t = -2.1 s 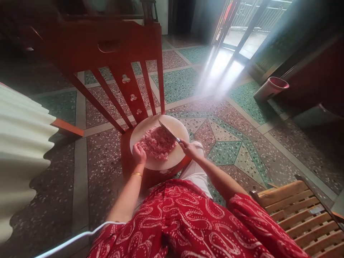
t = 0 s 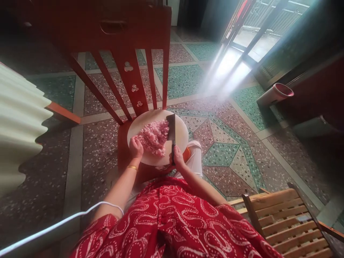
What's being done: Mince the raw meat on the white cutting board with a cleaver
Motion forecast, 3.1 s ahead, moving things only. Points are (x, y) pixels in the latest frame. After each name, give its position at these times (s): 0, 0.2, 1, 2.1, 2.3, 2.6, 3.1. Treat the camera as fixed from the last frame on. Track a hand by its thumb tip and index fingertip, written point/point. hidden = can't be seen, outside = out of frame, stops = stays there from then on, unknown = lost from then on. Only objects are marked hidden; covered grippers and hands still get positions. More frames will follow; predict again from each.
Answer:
steel cleaver with black handle: (172, 134) (159, 125) (156, 106) (156, 134) (156, 139) (152, 108) (160, 109)
right hand: (168, 147)/(167, 148) (169, 141)/(167, 136) (174, 141)/(174, 127) unknown

